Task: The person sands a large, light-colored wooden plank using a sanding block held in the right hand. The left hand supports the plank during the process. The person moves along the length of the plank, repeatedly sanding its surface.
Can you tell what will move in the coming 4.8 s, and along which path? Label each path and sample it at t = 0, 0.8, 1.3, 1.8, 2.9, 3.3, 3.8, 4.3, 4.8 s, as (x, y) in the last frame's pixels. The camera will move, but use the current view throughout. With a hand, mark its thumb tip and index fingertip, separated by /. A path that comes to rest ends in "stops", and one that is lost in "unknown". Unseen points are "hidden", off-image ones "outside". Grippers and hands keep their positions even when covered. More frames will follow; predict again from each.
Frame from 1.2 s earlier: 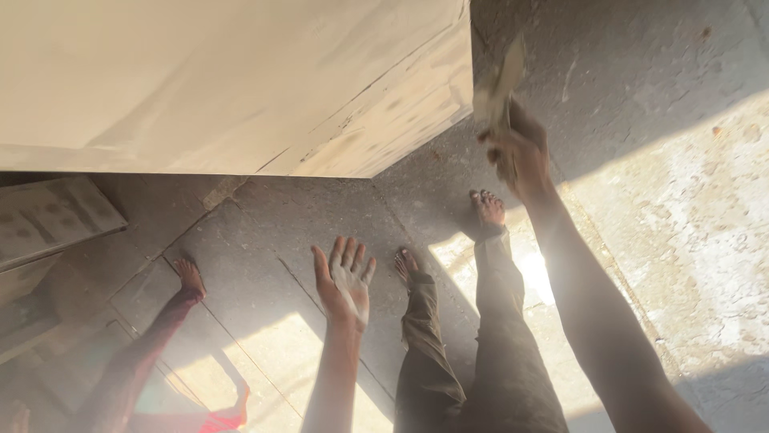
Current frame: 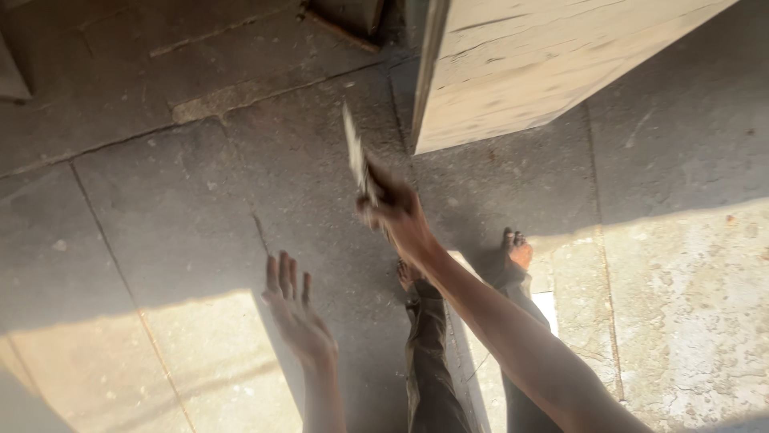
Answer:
wide metal putty scraper: (361, 168) (501, 75) (571, 10) outside (482, 295) (601, 102) outside (586, 351) outside
left hand: (265, 298)/(274, 263) (289, 256)/(340, 189) (319, 269)/(352, 211) (436, 267)/(449, 220) (366, 361)/(413, 223) (270, 362)/(334, 271) outside/(308, 356) (578, 353)/(535, 271) outside/(753, 156)
right hand: (368, 208)/(367, 152) (520, 121)/(489, 92) (608, 12)/outside (762, 76)/(755, 38) (506, 369)/(487, 303) (591, 169)/(598, 107) (572, 47)/outside (634, 395)/(572, 340) outside

